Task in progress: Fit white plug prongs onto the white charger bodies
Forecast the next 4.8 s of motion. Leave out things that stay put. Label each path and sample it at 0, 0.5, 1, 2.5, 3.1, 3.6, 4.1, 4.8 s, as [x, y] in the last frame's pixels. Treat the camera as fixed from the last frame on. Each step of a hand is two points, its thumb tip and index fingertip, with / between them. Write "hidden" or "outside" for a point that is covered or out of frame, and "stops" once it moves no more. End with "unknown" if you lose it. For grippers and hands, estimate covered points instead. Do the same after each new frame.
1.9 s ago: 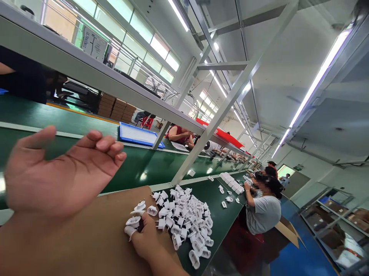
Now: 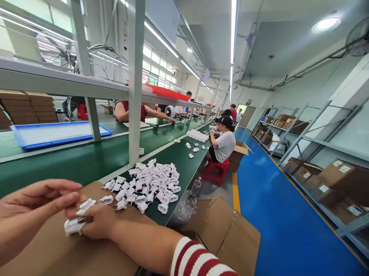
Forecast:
white plug prong cap: [73, 225] [80, 214] [85, 221] [90, 226] [77, 240] [69, 243] [76, 234] [56, 264]
white charger body: [141, 151] [141, 151] [141, 151] [141, 151] [141, 151] [84, 177] [40, 275] outside
right hand: [68, 229]/[79, 225] [69, 218]/[71, 223] [86, 229]/[84, 221] [91, 231]/[87, 230] [79, 243]/[74, 237] [72, 244]/[63, 236] [69, 234]/[71, 231] [66, 260]/[50, 268]

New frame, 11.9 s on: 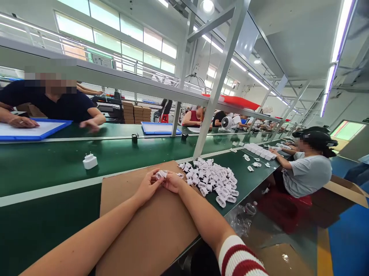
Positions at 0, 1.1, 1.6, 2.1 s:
white plug prong cap: [161, 175] [162, 182] stops
left hand: [163, 177]/[161, 170] [166, 188]/[161, 179] [166, 186]/[164, 182] [166, 186]/[165, 184]
right hand: [159, 175]/[159, 172] [162, 180]/[160, 179] stops

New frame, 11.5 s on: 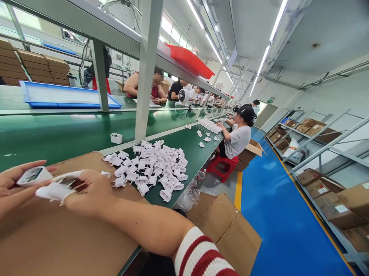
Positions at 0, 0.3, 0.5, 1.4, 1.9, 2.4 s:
white plug prong cap: hidden [58, 197] [73, 196] [54, 220] [50, 223] [46, 225]
white charger body: hidden hidden [45, 225] [40, 232] [40, 235] [35, 235]

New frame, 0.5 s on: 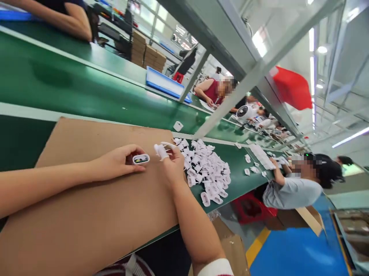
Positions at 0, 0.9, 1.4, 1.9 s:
white plug prong cap: [161, 151] [149, 160] [148, 160] [145, 160]
left hand: [145, 170]/[144, 155] [141, 169]/[146, 157] [145, 173]/[141, 158] [142, 169]/[145, 165]
right hand: [157, 147]/[159, 144] [146, 156]/[147, 153] [144, 157]/[147, 153] [150, 160]/[144, 152]

